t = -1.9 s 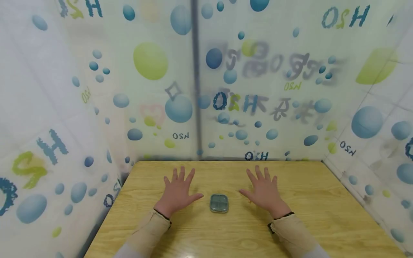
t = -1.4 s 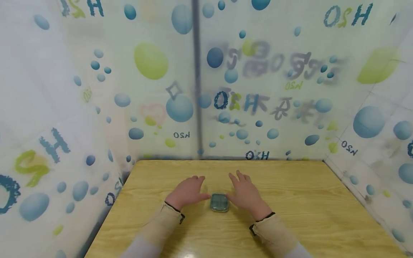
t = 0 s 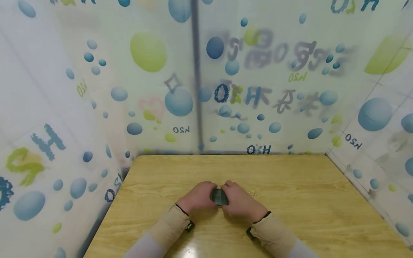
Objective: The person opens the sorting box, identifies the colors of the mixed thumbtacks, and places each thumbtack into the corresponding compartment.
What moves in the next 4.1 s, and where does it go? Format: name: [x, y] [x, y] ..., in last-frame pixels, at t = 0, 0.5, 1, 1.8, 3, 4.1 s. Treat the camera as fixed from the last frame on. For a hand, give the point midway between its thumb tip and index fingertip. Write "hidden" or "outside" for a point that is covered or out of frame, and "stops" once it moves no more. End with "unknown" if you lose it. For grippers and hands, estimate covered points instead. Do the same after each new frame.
right hand: [219, 198] [219, 201] [220, 202] [219, 202] [226, 185] [225, 185]

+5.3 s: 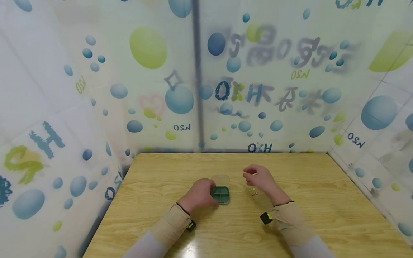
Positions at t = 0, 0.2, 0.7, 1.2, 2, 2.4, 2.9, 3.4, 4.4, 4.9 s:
right hand: [240, 174] [245, 175] [249, 185] [250, 188] [251, 190] [252, 190] [252, 189] [252, 187] [251, 187] [247, 182]

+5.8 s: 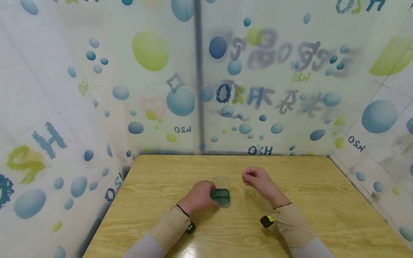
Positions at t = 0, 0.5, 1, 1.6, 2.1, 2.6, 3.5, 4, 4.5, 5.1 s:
yellow thumbtack: [243, 178] [245, 176] [252, 173] [258, 170] [259, 169] [257, 171] [243, 174] [231, 184] [226, 191] [223, 193]
right hand: [239, 177] [242, 174] [251, 174] [256, 171] [257, 170] [254, 171] [241, 175] [228, 184] [222, 192] [220, 193]

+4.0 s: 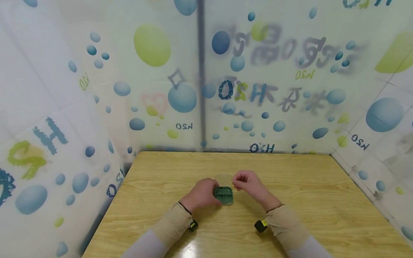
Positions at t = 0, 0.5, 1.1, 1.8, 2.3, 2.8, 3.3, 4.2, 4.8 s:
yellow thumbtack: [233, 181] [227, 189] [225, 191] hidden hidden hidden hidden [220, 193] [220, 193]
right hand: [229, 182] [223, 189] [222, 191] [221, 194] [221, 194] [221, 195] [221, 195] [235, 187] [244, 185]

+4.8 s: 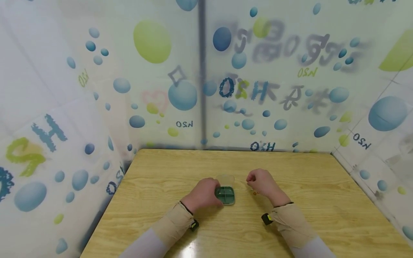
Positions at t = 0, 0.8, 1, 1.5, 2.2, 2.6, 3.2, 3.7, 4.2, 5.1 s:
green thumbtack: hidden hidden hidden hidden hidden hidden [250, 188] [249, 186] [246, 180] [245, 171]
right hand: [244, 184] [249, 188] [249, 189] [250, 189] [251, 188] [250, 188] [249, 188] [246, 186] [243, 180] [241, 171]

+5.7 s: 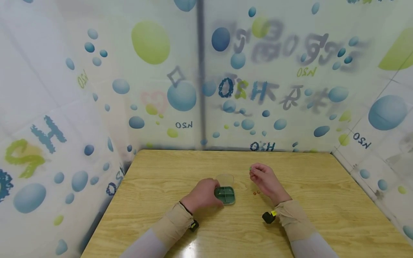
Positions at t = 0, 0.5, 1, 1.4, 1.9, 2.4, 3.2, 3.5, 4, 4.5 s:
green thumbtack: [250, 170] [256, 168] [260, 166] [267, 163] [267, 163] [265, 164] [250, 169] [245, 173] [236, 181] [231, 186]
right hand: [248, 169] [255, 168] [259, 167] [265, 164] [265, 164] [264, 164] [248, 170] [242, 175] [233, 182] [229, 186]

